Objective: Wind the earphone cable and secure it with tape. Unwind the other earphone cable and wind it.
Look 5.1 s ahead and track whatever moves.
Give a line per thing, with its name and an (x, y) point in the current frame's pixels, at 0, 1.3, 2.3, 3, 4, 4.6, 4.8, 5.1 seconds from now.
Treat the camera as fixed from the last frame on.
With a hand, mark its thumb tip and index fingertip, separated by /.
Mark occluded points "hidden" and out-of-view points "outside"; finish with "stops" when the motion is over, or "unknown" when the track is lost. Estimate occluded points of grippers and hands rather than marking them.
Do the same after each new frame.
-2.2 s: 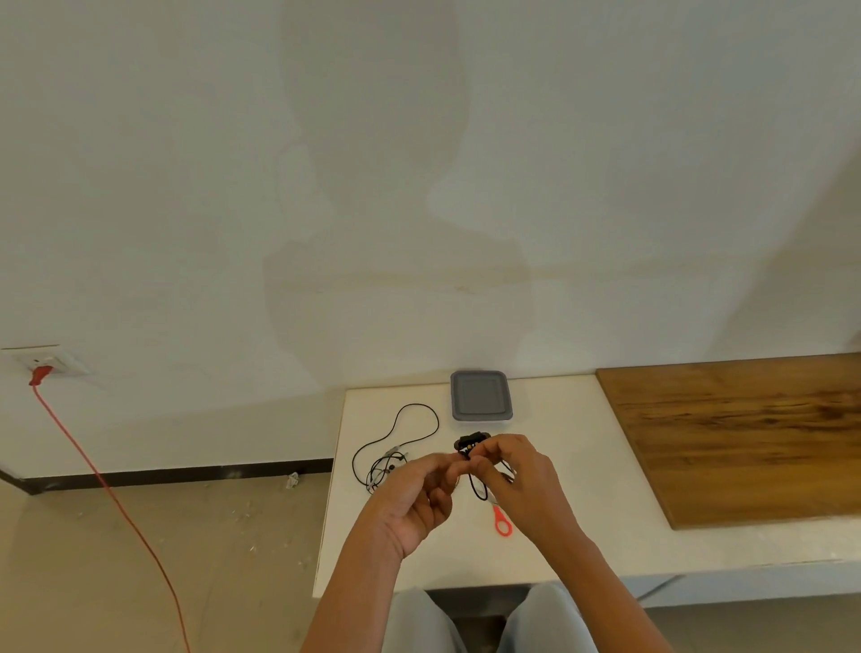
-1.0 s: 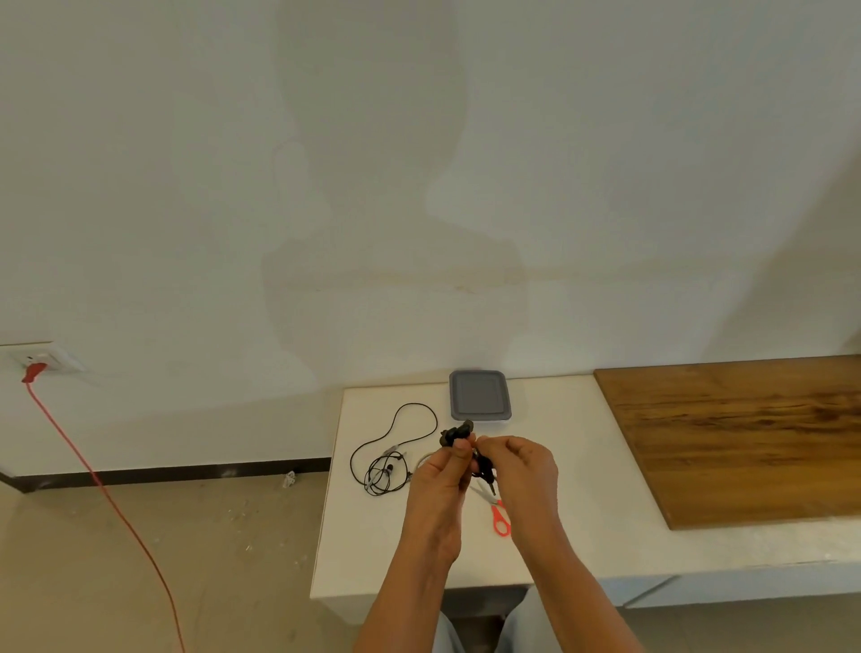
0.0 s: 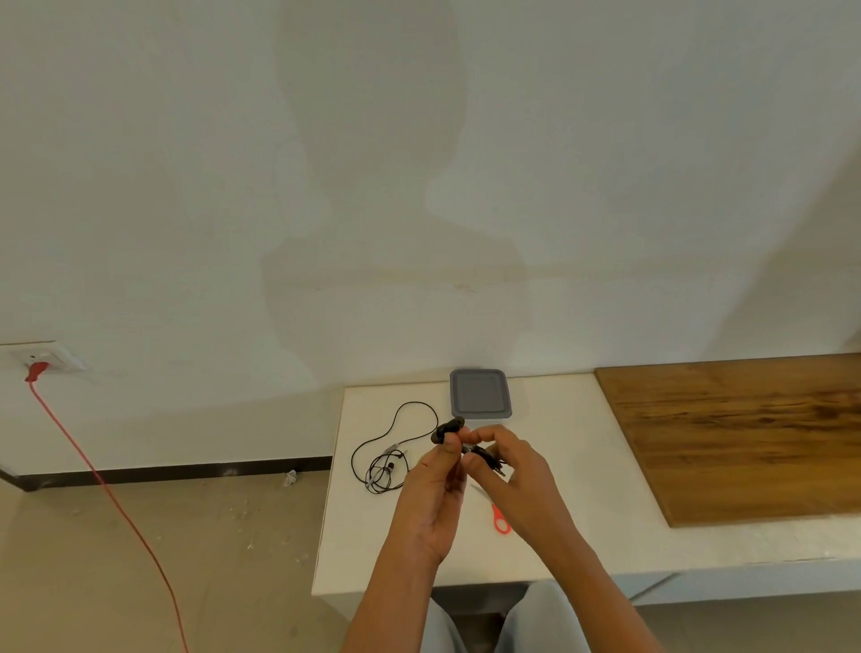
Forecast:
black wired earphones: (470, 447) (469, 448) (450, 480) (405, 536) (396, 542) stops
black wired earphones with silver remote: (389, 459) (389, 459) (389, 459) (389, 459) (385, 464) (424, 398) (445, 401) (459, 446)
left hand: (456, 440)/(470, 433) (459, 444)/(467, 441) (441, 487)/(456, 486) (392, 522)/(400, 524) (367, 506)/(365, 484) (395, 425)/(397, 430) (387, 423)/(391, 430) (388, 433)/(391, 440)
right hand: (462, 453)/(464, 442) (466, 449)/(455, 448) (447, 506)/(454, 490) (422, 534)/(417, 522) (396, 478)/(389, 465) (454, 391)/(442, 397) (495, 383)/(485, 385) (516, 400)/(506, 406)

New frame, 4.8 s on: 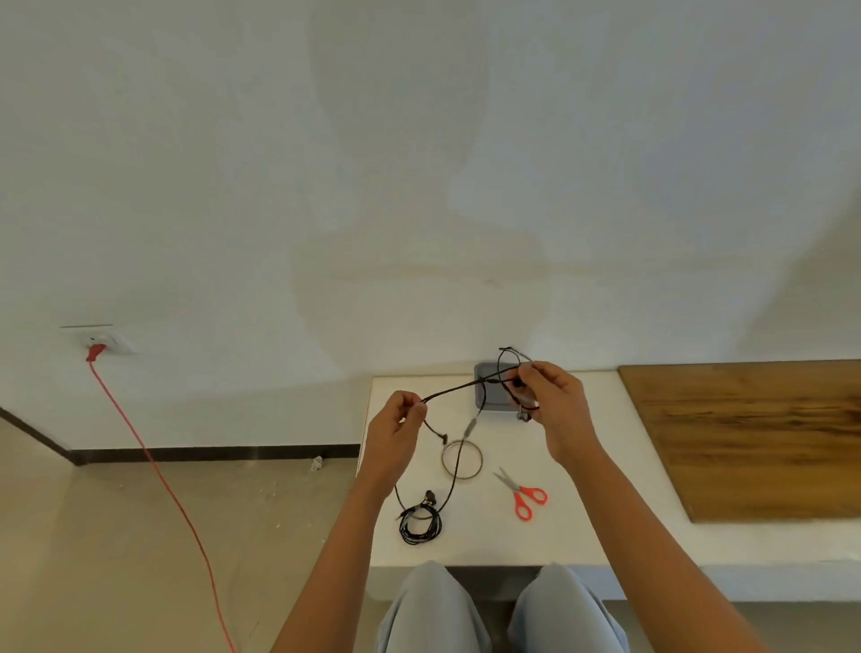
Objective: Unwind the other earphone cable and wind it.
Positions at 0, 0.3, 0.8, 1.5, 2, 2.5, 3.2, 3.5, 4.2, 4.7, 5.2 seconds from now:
black wired earphones with silver remote: (479, 382) (492, 417) (558, 458) (549, 530) (594, 559) (624, 551) (586, 547) (554, 525) (520, 512) (496, 433) (554, 422)
left hand: (420, 405)/(424, 411) (423, 412)/(426, 419) (394, 401)/(403, 411) (512, 438)/(508, 446) (475, 454)/(471, 436) (404, 417)/(413, 438) (559, 558)/(590, 559) (538, 445)/(524, 420) (515, 428)/(492, 481) (453, 396)/(452, 447) (433, 423)/(419, 473)
right hand: (523, 370)/(514, 372) (545, 385)/(535, 391) (622, 419)/(618, 432) (545, 443)/(540, 437) (546, 441)/(541, 458) (568, 440)/(567, 448) (564, 410)/(549, 418) (574, 401)/(560, 413) (514, 456)/(498, 448) (540, 464)/(515, 413) (637, 368)/(618, 368)

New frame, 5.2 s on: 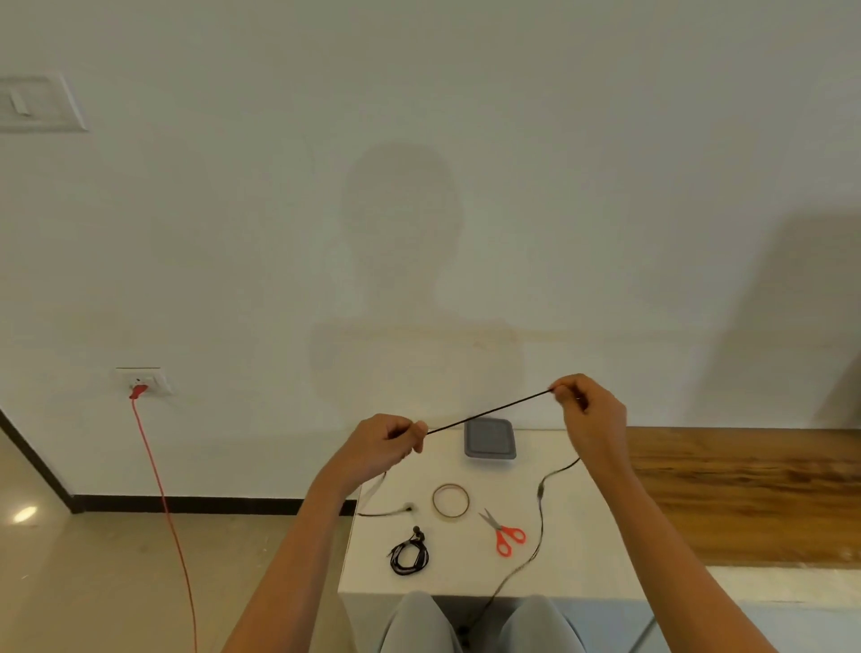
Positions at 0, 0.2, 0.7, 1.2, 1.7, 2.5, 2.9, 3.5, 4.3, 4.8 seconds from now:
black wired earphones with silver remote: (504, 407) (504, 405) (521, 398) (469, 450) (493, 417) (476, 436) (442, 426) (474, 443) (463, 435) (434, 408)
left hand: (428, 418)/(417, 454) (435, 411)/(428, 445) (441, 424)/(432, 461) (457, 415)/(458, 452) (449, 408)/(460, 422) (466, 441)/(484, 456) (438, 393)/(449, 398) (472, 432)/(490, 445) (460, 420)/(481, 433) (436, 391)/(451, 401)
right hand: (567, 388)/(555, 388) (541, 409)/(531, 389) (567, 393)/(550, 394) (483, 422)/(478, 422) (514, 428)/(500, 433) (495, 387)/(488, 395) (456, 466)/(448, 498) (482, 378)/(476, 397) (502, 347)/(497, 362) (455, 437)/(451, 484)

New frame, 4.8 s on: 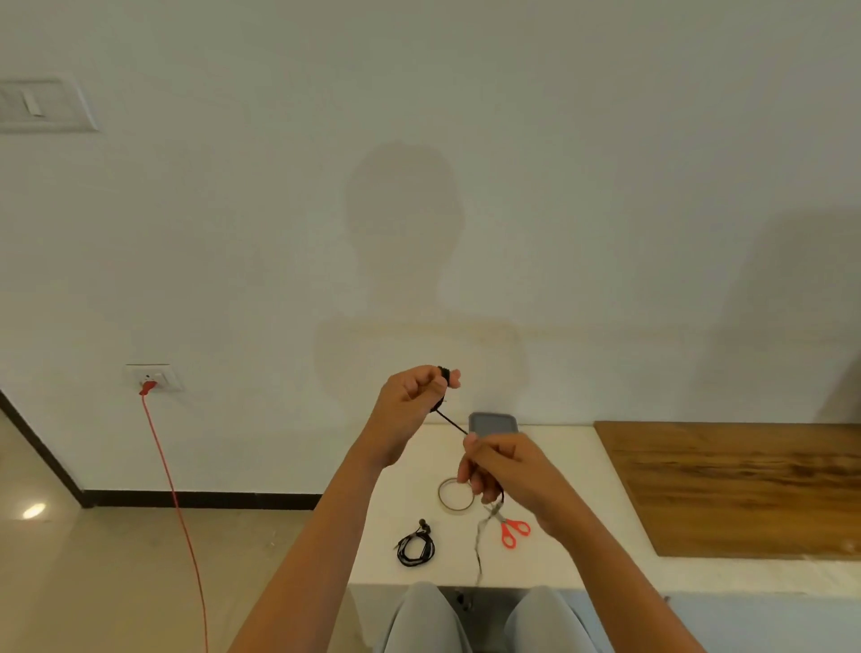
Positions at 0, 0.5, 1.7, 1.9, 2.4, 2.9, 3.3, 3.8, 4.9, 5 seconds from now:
black wired earphones with silver remote: (443, 400) (470, 419) (464, 397) (460, 388) (464, 390) (447, 382) (446, 382) (469, 401) (461, 399) (459, 399)
left hand: (444, 384)/(459, 393) (472, 405)/(482, 420) (460, 374)/(478, 387) (455, 367)/(473, 375) (462, 370)/(478, 380) (443, 364)/(452, 375) (443, 365)/(455, 373) (462, 395)/(473, 410) (448, 374)/(465, 387) (441, 369)/(463, 382)
right hand: (464, 427)/(460, 472) (486, 359)/(487, 389) (481, 401)/(472, 409) (473, 429)/(464, 446) (497, 419)/(485, 429) (501, 415)/(485, 427) (501, 418)/(483, 440) (504, 402)/(494, 417) (475, 417)/(466, 420) (473, 419)/(462, 427)

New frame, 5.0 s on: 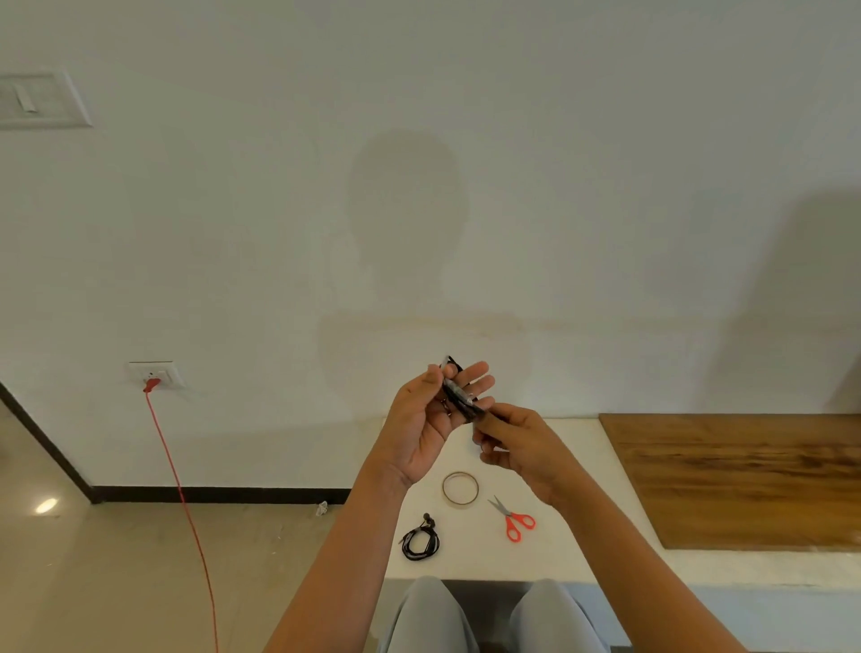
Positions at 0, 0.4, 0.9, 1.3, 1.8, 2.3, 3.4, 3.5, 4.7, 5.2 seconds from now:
black wired earphones with silver remote: (460, 394) (462, 394) (460, 395) (461, 405) (464, 421) (452, 418) (445, 410) (448, 411) (446, 423) (457, 437)
left hand: (442, 365)/(464, 378) (443, 366)/(460, 370) (438, 374)/(452, 377) (450, 395)/(470, 389) (457, 404)/(475, 405) (441, 405)/(449, 404) (419, 389)/(436, 413) (419, 392)/(436, 415) (417, 393)/(447, 414) (450, 407)/(461, 421)
right hand: (475, 415)/(464, 423) (469, 413)/(476, 410) (461, 408)/(461, 385) (466, 413)/(461, 417) (465, 438)/(464, 433) (478, 406)/(471, 391) (464, 405)/(446, 418) (466, 402)/(451, 411) (454, 416)/(441, 421) (462, 420)/(452, 433)

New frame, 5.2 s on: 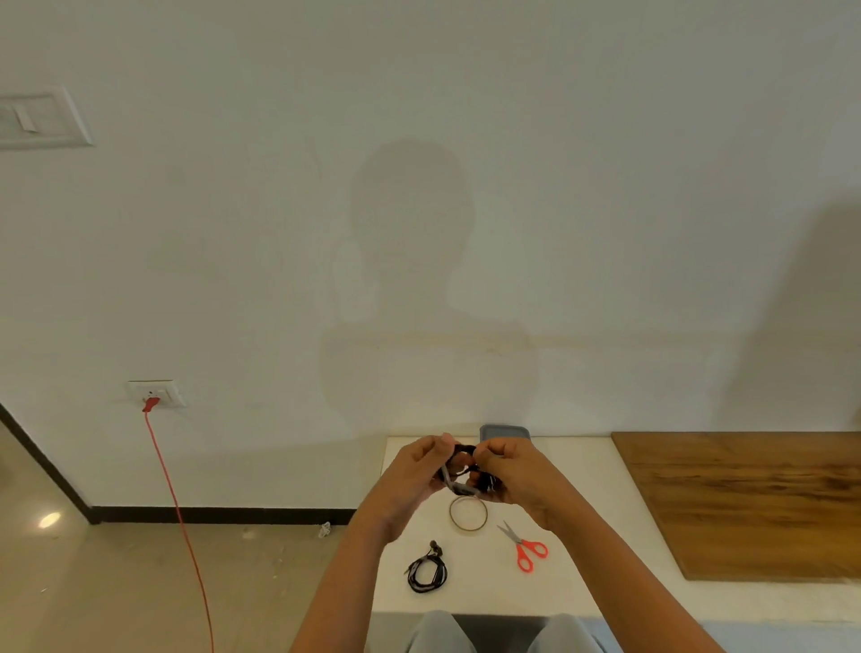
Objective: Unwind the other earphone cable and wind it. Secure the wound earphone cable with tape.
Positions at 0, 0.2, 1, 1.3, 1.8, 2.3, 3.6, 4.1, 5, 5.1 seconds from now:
black wired earphones with silver remote: (467, 470) (465, 483) (474, 464) (478, 480) (477, 471) (473, 475) (473, 507) (459, 513) (441, 495) (448, 483)
roll of clear tape: (468, 513) (468, 513) (468, 513) (468, 513) (468, 513) (468, 513) (468, 513) (468, 513) (464, 471) (460, 461)
left hand: (459, 438)/(471, 451) (466, 445)/(468, 455) (459, 439)/(475, 439) (479, 445)/(472, 469) (465, 438)/(473, 458) (459, 450)/(464, 460) (473, 464)/(481, 484) (449, 485)/(458, 499) (439, 460)/(443, 488) (450, 446)/(454, 472)
right hand: (472, 450)/(461, 464) (467, 452)/(462, 470) (477, 467)/(474, 464) (479, 471)/(475, 469) (479, 469)/(474, 470) (479, 463)/(470, 474) (469, 477)/(461, 455) (478, 505)/(478, 497) (467, 476)/(465, 472) (467, 468)/(461, 462)

